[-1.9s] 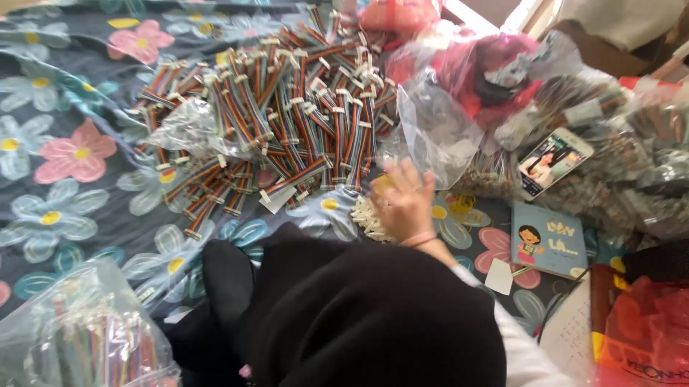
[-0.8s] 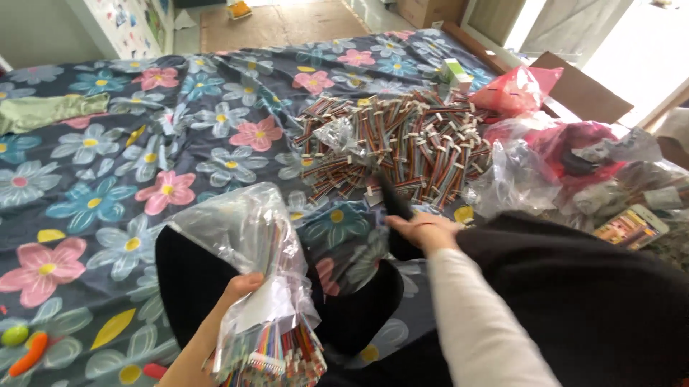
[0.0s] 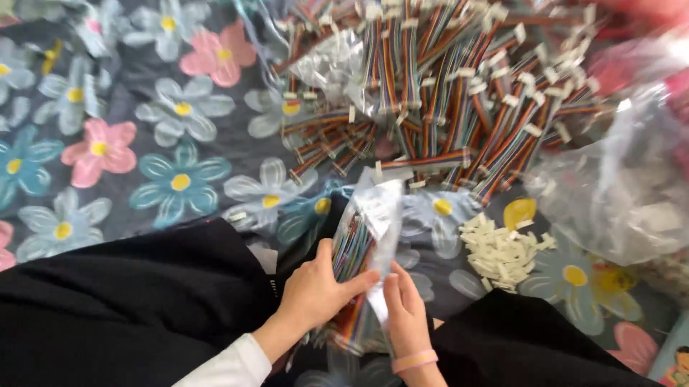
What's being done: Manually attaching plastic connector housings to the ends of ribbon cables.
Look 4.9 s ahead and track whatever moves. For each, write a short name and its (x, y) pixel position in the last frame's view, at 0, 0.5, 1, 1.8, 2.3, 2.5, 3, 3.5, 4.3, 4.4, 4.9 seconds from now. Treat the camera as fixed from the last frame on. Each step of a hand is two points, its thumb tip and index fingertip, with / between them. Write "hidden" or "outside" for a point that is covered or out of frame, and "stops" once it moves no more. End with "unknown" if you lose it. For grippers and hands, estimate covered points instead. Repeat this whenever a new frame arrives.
clear plastic bag with bundle of ribbon cables: (361, 263) (346, 260) (345, 264) (354, 233) stops
handful of white connector housings: (503, 250) (503, 250) (503, 250) (508, 226) (510, 222) (534, 217) (493, 328) (417, 361) (409, 333) (409, 332) (394, 340)
rainbow ribbon cable: hidden hidden hidden hidden hidden hidden (381, 276) (381, 297) (357, 275) (356, 272) (348, 275)
left hand: (372, 276)/(336, 254) (327, 267)/(312, 242) (312, 269)/(308, 255) (336, 222)/(343, 217) (352, 189)/(347, 187) (418, 213)/(417, 205) (380, 268)/(365, 281) (381, 299)/(400, 295) (366, 292)/(381, 292) (368, 301)/(385, 299) (355, 255)/(366, 260)
right hand: (390, 281)/(388, 266) (362, 290)/(385, 261) (379, 285)/(407, 259) (444, 208)/(459, 198) (526, 183)/(519, 194) (564, 201)/(560, 200) (479, 275)/(464, 260) (389, 320)/(380, 343) (369, 336)/(361, 348) (369, 334)/(362, 345) (354, 343)/(358, 361)

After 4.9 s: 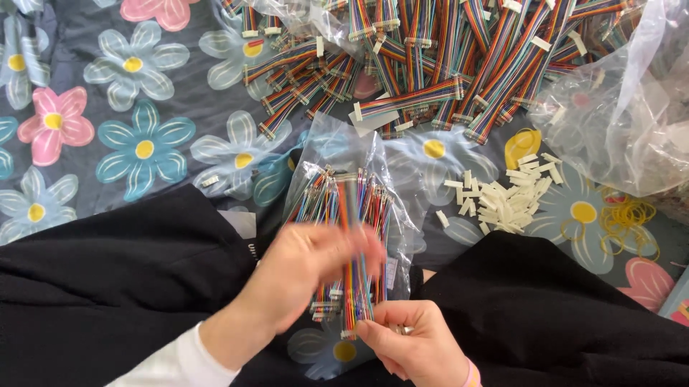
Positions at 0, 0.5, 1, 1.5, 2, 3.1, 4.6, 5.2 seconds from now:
handful of white connector housings: (405, 330) (434, 324) (431, 336) (425, 311) (418, 294) (434, 325) (431, 310) (422, 298)
rainbow ribbon cable: (353, 258) (342, 325) (340, 334) (339, 306) (368, 307) (307, 297) (298, 294) (295, 293)
white connector housing: hidden hidden hidden hidden (406, 254) (393, 294) (386, 296) (377, 292)
left hand: (356, 239)/(372, 243) (373, 275)/(374, 291) (383, 305)/(380, 319) (373, 282)/(382, 291) (407, 318)/(417, 323) (377, 307)/(367, 318) (371, 307)/(360, 313) (363, 305)/(353, 310)
right hand: (363, 328)/(367, 347) (409, 287)/(381, 280) (405, 277)/(378, 280) (439, 262)/(393, 246) (419, 260)/(399, 237) (407, 294)/(390, 283) (399, 300)/(390, 285) (387, 299)/(380, 288)

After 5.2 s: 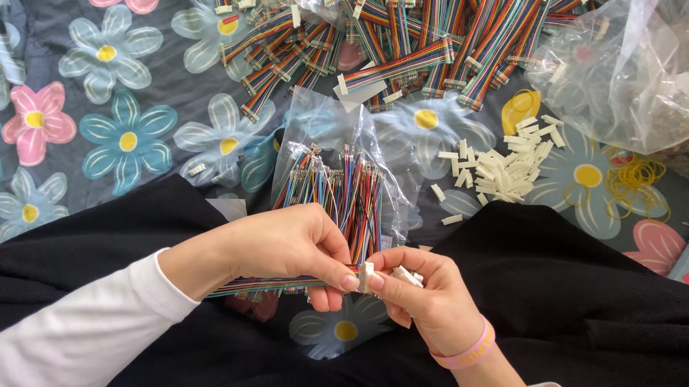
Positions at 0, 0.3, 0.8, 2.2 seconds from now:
rainbow ribbon cable: (278, 284) (281, 285) (280, 287) (341, 260)
white connector housing: (367, 276) (367, 271) (366, 271) (368, 259)
left hand: (348, 290)/(339, 296) (350, 285)/(340, 295) (339, 282)/(332, 304) (348, 270)/(336, 289)
right hand: (377, 282)/(369, 272) (374, 277)/(371, 271) (371, 277)/(368, 269) (375, 265)/(370, 257)

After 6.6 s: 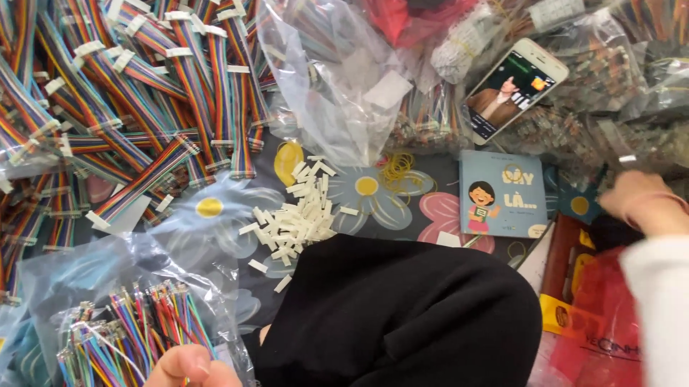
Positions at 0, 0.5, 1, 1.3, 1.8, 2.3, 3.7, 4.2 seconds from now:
white sheet of bandage packets: hidden hidden (571, 201) (489, 201) (378, 252) (343, 313) (424, 213) (424, 213)
small red pick tool: hidden hidden (604, 191) (541, 180) (451, 182) (426, 178) stops
right hand: (613, 208)/(628, 204) (598, 200)/(613, 200) (608, 205)/(605, 209) (548, 209)/(535, 206) (453, 207)/(442, 219) (339, 297)/(342, 308) (279, 323)/(266, 314) (277, 328)/(266, 318)

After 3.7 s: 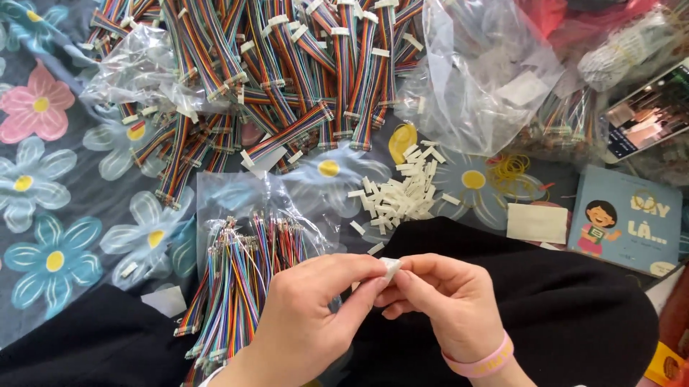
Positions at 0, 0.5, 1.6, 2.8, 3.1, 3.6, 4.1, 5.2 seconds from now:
tan adhesive bandage: (389, 269) (389, 273) (323, 231) (398, 242) (412, 241) (501, 196) (450, 206) (430, 229)
white bandage wrapper: (390, 267) (389, 271) (381, 251) (370, 226) (422, 178) (613, 211) stops
left hand: (376, 287)/(384, 269) (373, 287)/(382, 274) (285, 231)/(292, 225) (351, 225)/(358, 219) (392, 175)/(394, 168) (522, 186)/(514, 185) (446, 256)/(446, 231) (420, 260)/(411, 253)
right hand: (404, 280)/(391, 270) (401, 284)/(391, 273) (427, 265)/(420, 264) (425, 255)/(420, 239) (444, 248)/(438, 224) (511, 222)/(512, 206) (461, 236)/(459, 221) (449, 232)/(435, 226)

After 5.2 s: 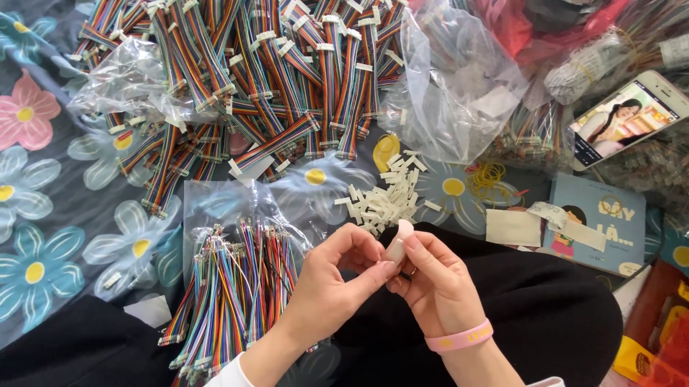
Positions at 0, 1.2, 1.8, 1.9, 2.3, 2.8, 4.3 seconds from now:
tan adhesive bandage: (399, 242) (377, 262) (372, 231) (373, 239) (380, 243) (382, 249) (366, 288)
left hand: (390, 271)/(381, 264) (365, 258)/(366, 249) (356, 244)/(361, 231) (359, 250)/(363, 239) (359, 264)/(363, 251) (363, 269)/(366, 258) (343, 262)/(369, 270)
right hand: (418, 244)/(406, 239) (399, 263)/(391, 213) (390, 263)/(391, 210) (392, 263)/(394, 209) (397, 259)/(401, 207) (397, 257)/(410, 205) (379, 298)/(399, 220)

